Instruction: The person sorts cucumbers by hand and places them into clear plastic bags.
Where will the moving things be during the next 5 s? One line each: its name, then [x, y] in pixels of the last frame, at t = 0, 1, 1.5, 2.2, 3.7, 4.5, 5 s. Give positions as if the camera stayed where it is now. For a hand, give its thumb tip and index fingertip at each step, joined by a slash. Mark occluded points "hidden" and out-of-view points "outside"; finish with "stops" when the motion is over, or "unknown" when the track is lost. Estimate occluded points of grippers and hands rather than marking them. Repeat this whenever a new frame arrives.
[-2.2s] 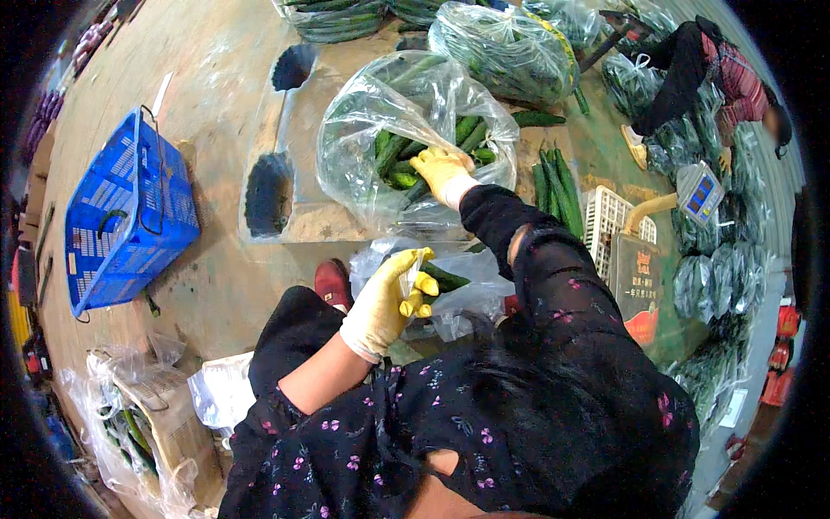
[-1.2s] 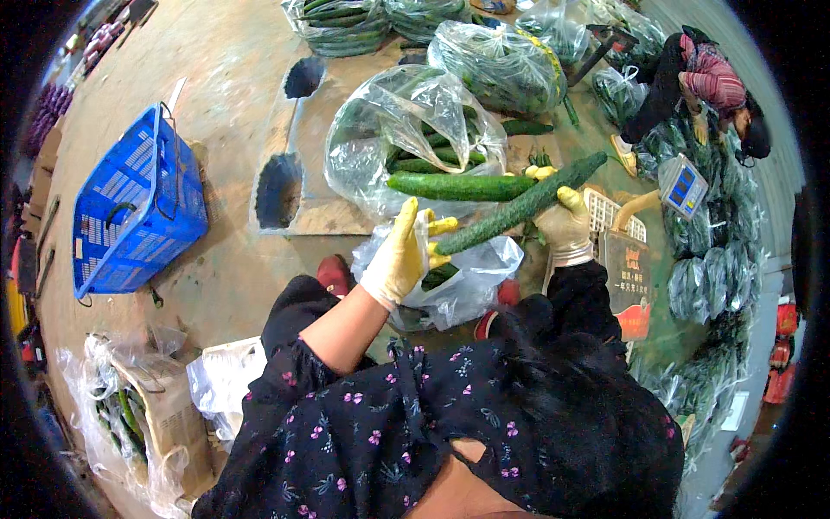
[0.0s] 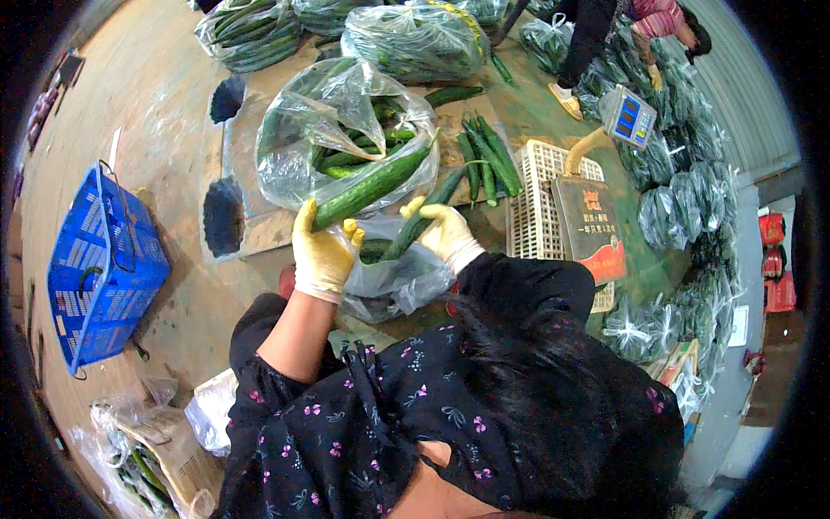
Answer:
small translucent plastic bag: [396, 270] [396, 270] [396, 270] [396, 270] [392, 261] [376, 263] [368, 261]
thick bright green cucumber: [372, 186] [373, 180] [356, 183] [373, 215] [394, 280] stops
slender dark green cucumber: [423, 215] [627, 240] [618, 354] hidden hidden hidden hidden
left hand: [308, 202]/[330, 203] [320, 192]/[338, 196] [303, 198]/[322, 194] [330, 238]/[336, 231] [322, 239]/[353, 237] [313, 247]/[343, 242] [308, 242]/[341, 241]
right hand: [428, 208]/[423, 199] [674, 201]/[653, 194] [632, 336]/[626, 336] [606, 303]/[601, 295] [366, 189]/[364, 194] [350, 142]/[346, 136] [341, 164]/[342, 153]

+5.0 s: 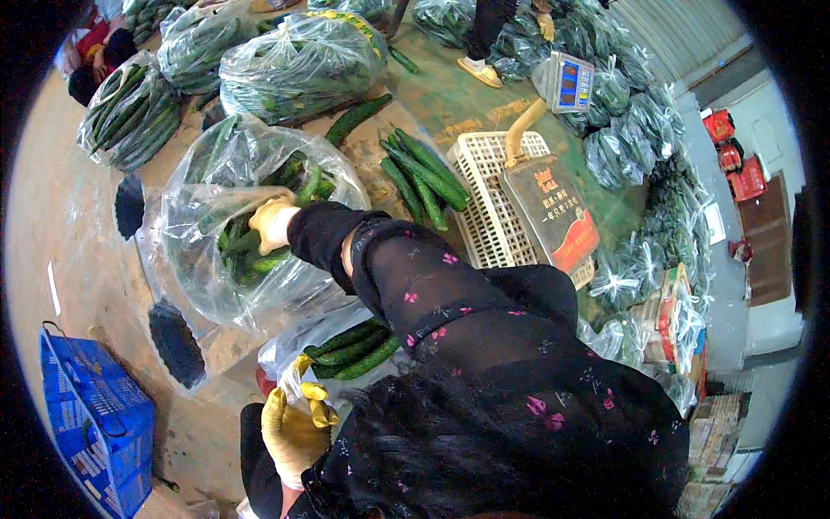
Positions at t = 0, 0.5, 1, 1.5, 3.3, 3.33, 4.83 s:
small translucent plastic bag: [337, 350] [339, 352] [366, 347] [376, 351] [372, 343] [371, 343] [360, 343]
bunch of curved green cucumbers: hidden [253, 257] [289, 195] [382, 272] [352, 352] [351, 351] [346, 356]
left hand: [271, 393]/[302, 365] [275, 391]/[305, 363] [286, 382]/[311, 358] [273, 363]/[301, 351] [307, 368]/[334, 350] [307, 369]/[334, 350] [301, 371]/[327, 355]
right hand: [266, 245]/[263, 229] [278, 246]/[269, 240] [311, 180]/[298, 169] [401, 190]/[363, 175] [383, 328]/[375, 322] [377, 334]/[368, 330] [392, 338]/[380, 323]

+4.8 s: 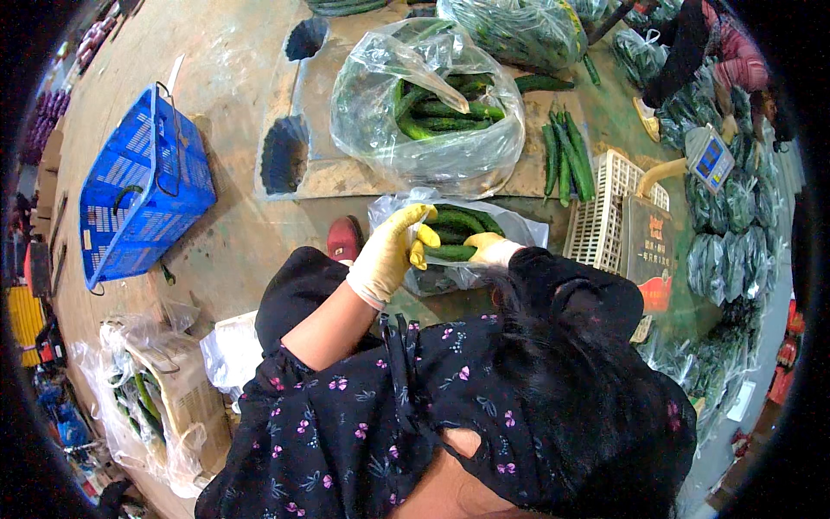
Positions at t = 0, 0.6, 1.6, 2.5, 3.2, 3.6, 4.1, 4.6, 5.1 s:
small translucent plastic bag: [456, 236] [469, 236] [539, 221] [659, 250] [665, 249] [651, 239] [660, 239] stops
bunch of curved green cucumbers: [456, 222] [487, 229] [617, 262] [698, 277] [687, 256] [687, 256] [687, 256] hidden hidden
left hand: [415, 206]/[439, 215] [426, 199]/[454, 216] [629, 115]/[627, 149] [703, 220]/[695, 231] [704, 208]/[695, 217] [678, 185]/[669, 192] [591, 162]/[599, 171] [435, 131]/[446, 139] [359, 106]/[377, 105]
right hand: [470, 265]/[466, 249] [539, 206]/[547, 193] [666, 234]/[656, 214] [706, 315]/[707, 303] [685, 283]/[679, 278] [695, 297]/[688, 285] [684, 319]/[674, 298] [670, 234]/[647, 210] [464, 116]/[454, 118]

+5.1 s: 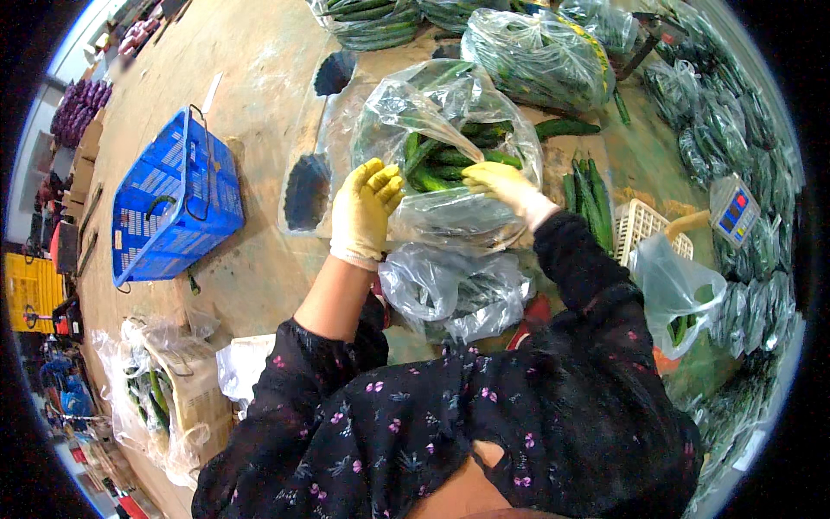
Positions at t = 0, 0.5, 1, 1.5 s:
long dark green cucumber: [423, 156] [419, 163] [394, 196] [342, 200]
left hand: [362, 166]/[380, 163] [371, 192]/[395, 188] [412, 195]/[418, 189] [346, 177]/[357, 172]
right hand: [472, 171]/[463, 171] [406, 162]/[427, 168] [412, 248]/[404, 215] [438, 179]/[446, 172]

